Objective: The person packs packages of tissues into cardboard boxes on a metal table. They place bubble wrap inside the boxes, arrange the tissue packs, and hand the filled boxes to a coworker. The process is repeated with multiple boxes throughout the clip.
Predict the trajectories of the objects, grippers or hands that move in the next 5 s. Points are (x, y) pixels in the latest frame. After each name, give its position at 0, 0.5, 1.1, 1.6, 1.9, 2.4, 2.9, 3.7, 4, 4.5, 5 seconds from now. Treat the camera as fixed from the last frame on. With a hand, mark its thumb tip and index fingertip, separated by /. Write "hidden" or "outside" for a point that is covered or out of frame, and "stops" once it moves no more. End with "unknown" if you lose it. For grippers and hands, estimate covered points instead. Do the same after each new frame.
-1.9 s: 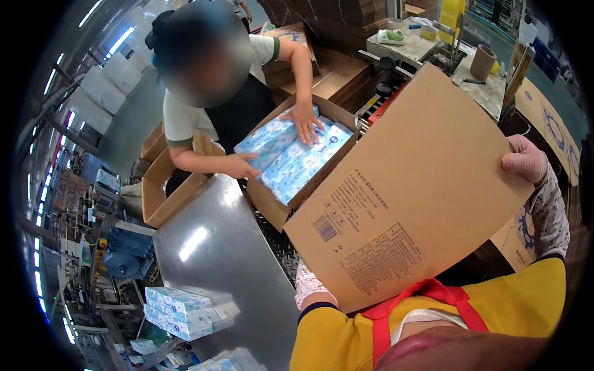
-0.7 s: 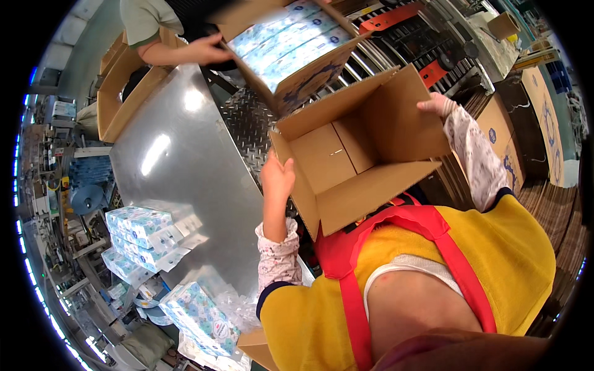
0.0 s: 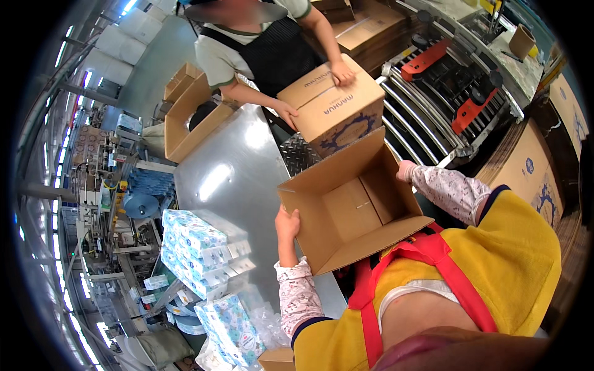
brown cardboard box: (353, 204) (357, 197) (347, 197) (341, 198) (345, 193) (339, 199) (336, 204) (348, 184) (357, 178) (346, 199) (346, 199)
bunch of three blue floral tissue packs: (195, 250) (195, 250) (195, 250) (195, 250) (195, 250) (195, 250) (195, 250) (195, 250) (195, 250) (195, 248) (204, 232)
left hand: (296, 209)/(289, 200) (303, 202)/(293, 197) (297, 328)/(283, 263) unknown
right hand: (398, 175)/(399, 173) (399, 171)/(402, 170) (397, 175)/(397, 172) (394, 175)/(394, 173) (394, 177)/(397, 180) (394, 180)/(395, 180) (395, 172)/(398, 176) (395, 167)/(393, 164) (396, 163)/(397, 149) (239, 228)/(230, 218) (199, 213)/(206, 208)

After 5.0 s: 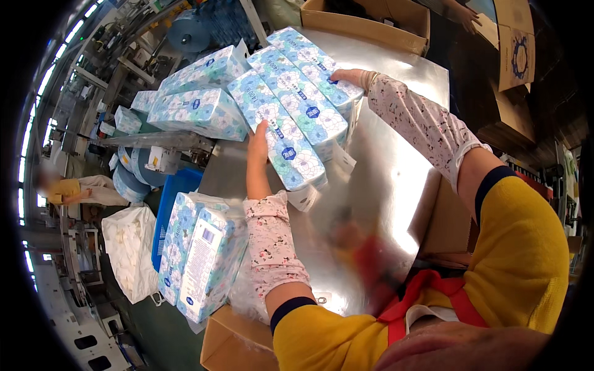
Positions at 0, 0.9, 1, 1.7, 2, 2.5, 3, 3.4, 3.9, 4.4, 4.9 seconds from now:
bunch of three blue floral tissue packs: (297, 107) (371, 162) (374, 176) (355, 165) (464, 173) (501, 260) (471, 242) (449, 238) (448, 234) (453, 242) (448, 238)
left hand: (263, 124)/(265, 124) (351, 260)/(339, 231) (347, 255)/(334, 232) (338, 238)/(324, 223) (435, 236)/(416, 206) (459, 307)/(451, 307) (463, 280)/(452, 252) (448, 286)/(434, 264) (453, 275)/(432, 237) (437, 257)/(421, 235) (434, 255)/(419, 236)
right hand: (328, 83)/(333, 88) (449, 196)/(432, 164) (441, 196)/(426, 167) (434, 200)/(422, 169) (516, 211)/(517, 175) (524, 255)/(523, 216) (468, 213)/(463, 190) (454, 237)/(457, 211) (435, 244)/(437, 254) (458, 259)/(462, 255) (434, 271)/(442, 248)

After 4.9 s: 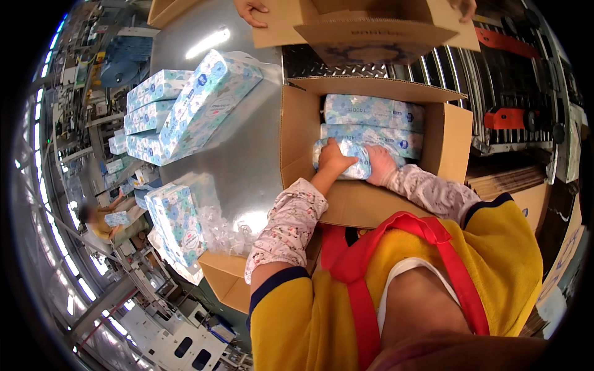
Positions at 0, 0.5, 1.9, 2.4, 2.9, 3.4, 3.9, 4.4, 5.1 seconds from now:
brown cardboard box: (373, 148) (373, 148) (386, 127) (343, 150) stops
bunch of three blue floral tissue packs: (369, 134) (382, 132) (375, 156) stops
blue floral tissue pack: hidden hidden (157, 178) (157, 164) (201, 198) (201, 183) (219, 182) (197, 203) (184, 221)
blue floral tissue pack: hidden hidden (119, 171) (119, 171) (138, 142) (222, 147) (235, 145) (213, 152) (246, 109)
blue floral tissue pack: hidden hidden (125, 138) (125, 138) (125, 138) (135, 117) (196, 138) (191, 132) (324, 202)
left hand: (353, 160)/(332, 143) (377, 150)/(373, 147) (366, 199)/(358, 174) (186, 149)/(163, 158) (229, 203)/(223, 201) (221, 187)/(210, 187) (223, 183)/(232, 169) (202, 188)/(207, 174) (269, 190)/(274, 166)
right hand: (365, 176)/(367, 148) (380, 163)/(384, 157) (403, 113)/(404, 108) (202, 167)/(200, 158) (158, 132)/(149, 112) (159, 98)/(149, 80) (215, 112)/(227, 113) (259, 149)/(233, 124) (383, 221)/(348, 153)

